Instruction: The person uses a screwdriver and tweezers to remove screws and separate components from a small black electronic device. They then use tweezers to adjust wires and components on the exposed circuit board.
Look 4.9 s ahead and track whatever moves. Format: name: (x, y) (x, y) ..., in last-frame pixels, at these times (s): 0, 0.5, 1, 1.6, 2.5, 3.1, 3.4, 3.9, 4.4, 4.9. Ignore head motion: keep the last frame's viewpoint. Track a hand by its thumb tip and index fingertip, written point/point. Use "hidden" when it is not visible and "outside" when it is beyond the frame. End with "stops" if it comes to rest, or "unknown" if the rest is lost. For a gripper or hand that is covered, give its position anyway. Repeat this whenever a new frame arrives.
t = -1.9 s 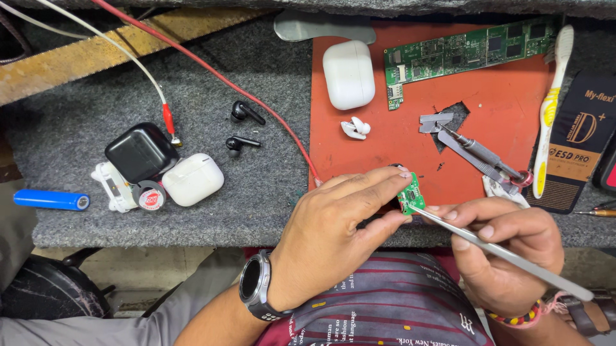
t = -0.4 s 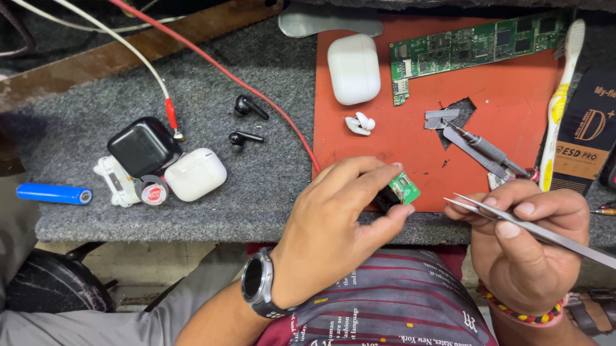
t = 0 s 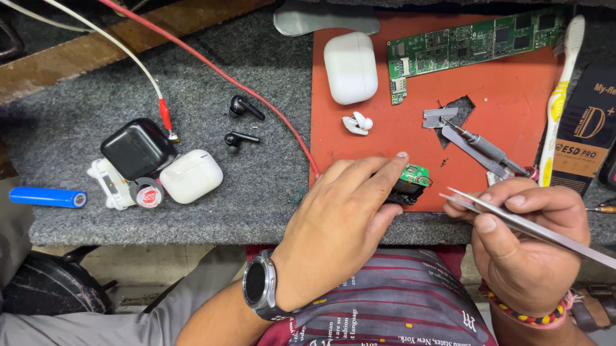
metal tweezers: (529, 227) (499, 248) (493, 246) (490, 249) (511, 242) (517, 219) (515, 231) (496, 259) (485, 267) (475, 274)
left hand: (396, 214)/(402, 155) (399, 214)/(397, 154) (399, 214)/(395, 152) (400, 214)/(397, 152) (402, 214)/(396, 152) (403, 217)/(396, 153) (404, 216)/(395, 152) (405, 214)/(392, 151) stops
right hand: (486, 218)/(515, 206) (435, 226)/(461, 214) (431, 222)/(456, 212) (427, 219)/(450, 213) (447, 224)/(475, 203) (445, 213)/(452, 202) (439, 215)/(454, 207) (427, 223)/(453, 217) (421, 223)/(446, 221) (416, 228)/(436, 225)

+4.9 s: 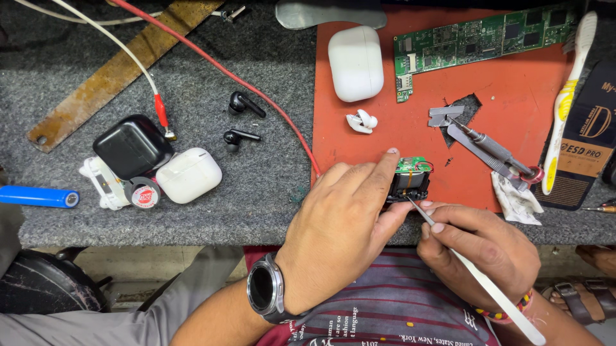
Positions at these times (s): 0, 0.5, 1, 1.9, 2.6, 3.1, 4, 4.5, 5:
metal tweezers: (478, 275) (466, 280) (492, 270) (478, 214) (492, 183) (503, 224) (460, 253) (451, 247) (451, 244)
left hand: (407, 212)/(392, 148) (409, 213)/(390, 153) (407, 213)/(397, 151) (403, 216)/(408, 161) (409, 218)/(419, 167) (402, 205)/(406, 145) (404, 205)/(395, 143) (404, 207)/(400, 166) (405, 203)/(401, 172)
right hand: (418, 227)/(440, 224) (415, 233)/(432, 226) (431, 223)/(459, 221) (419, 196)/(462, 218) (427, 180)/(470, 196) (437, 196)/(490, 224) (430, 203)/(463, 207) (430, 203)/(459, 203) (427, 200)/(451, 200)

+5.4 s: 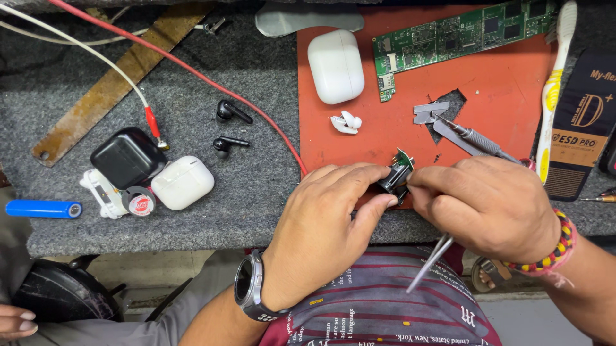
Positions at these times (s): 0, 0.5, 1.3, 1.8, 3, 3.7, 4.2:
metal tweezers: (445, 242) (458, 241) (521, 261) (471, 263) (445, 266) stops
small green circuit board: (404, 160) (404, 161) (406, 168) (410, 174) stops
left hand: (388, 202)/(383, 171) (388, 205)/(383, 173) (378, 202)/(380, 185) (373, 202)/(379, 188) (372, 198)/(380, 185) stops
right hand: (413, 198)/(439, 202) (405, 202)/(445, 207) (454, 241)/(475, 247) (417, 241)/(442, 241) (404, 238)/(419, 242) unknown

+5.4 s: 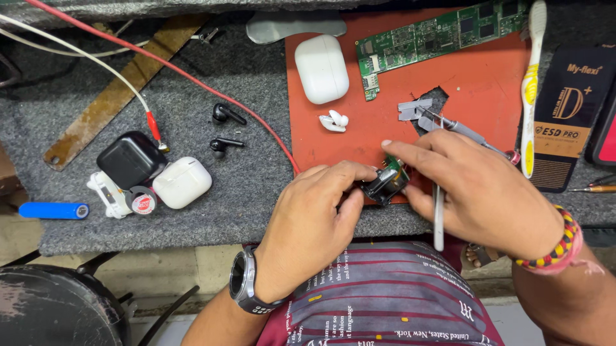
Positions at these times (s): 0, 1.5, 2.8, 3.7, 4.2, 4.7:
metal tweezers: (440, 187) (444, 163) (476, 217) (443, 247) (443, 251) (462, 244)
small black device housing: (383, 185) (368, 176) (352, 197) (334, 199) (340, 196) (348, 195)
small green circuit board: (397, 166) (395, 158) (392, 193) (380, 184) (373, 182) (378, 180)
silver screwdriver with red cap: (470, 135) (470, 135) (461, 182) (456, 183) stops
left hand: (359, 194)/(367, 175) (344, 178)/(360, 154) (369, 202)/(372, 191) (364, 201)/(365, 192) (368, 208)/(366, 202) (374, 215)/(374, 147)
right hand: (408, 195)/(388, 146) (427, 163)/(409, 147) (413, 193)/(403, 173) (395, 219)/(428, 220) (393, 223)/(425, 228) (412, 226)/(441, 228)

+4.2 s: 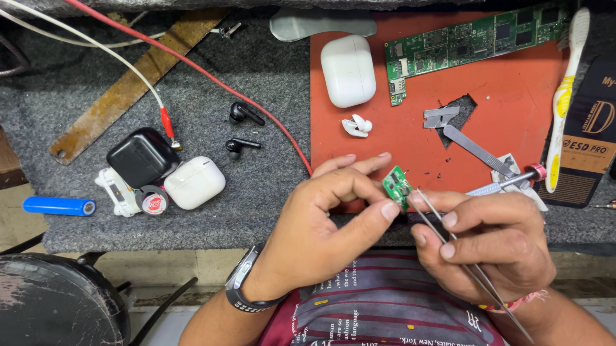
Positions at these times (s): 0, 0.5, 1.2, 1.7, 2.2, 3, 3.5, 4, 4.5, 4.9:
metal tweezers: (470, 264) (491, 258) (510, 240) (500, 237) (497, 243) (498, 225) (494, 212) (491, 201) (489, 198) (502, 202)
small black device housing: (361, 200) (371, 200) (355, 207) (352, 211) (352, 212) (350, 213) (350, 214) (349, 214) (347, 213) (347, 208)
left hand: (391, 214)/(389, 207) (399, 222)/(402, 150) (388, 213)/(401, 162) (388, 211)/(403, 168) (387, 209)/(400, 168) (384, 210)/(396, 168) (383, 213)/(397, 171) (379, 215)/(395, 170) (380, 213)/(397, 170) (382, 209)/(391, 156)
right hand: (414, 230)/(452, 239) (435, 235)/(468, 240) (445, 220)/(474, 214) (434, 220)/(460, 213) (423, 215)/(450, 213) (428, 216)/(444, 211) (430, 217)/(445, 213) (436, 213)/(448, 206) (437, 212)/(451, 205) (441, 207)/(459, 201)

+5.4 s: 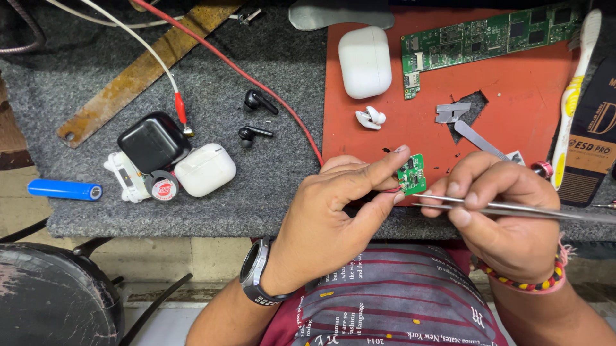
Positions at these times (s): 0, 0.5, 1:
metal tweezers: (515, 209) (508, 202) (498, 185)
right hand: (458, 210)/(473, 209) (449, 199)/(464, 197) (450, 192)/(461, 190)

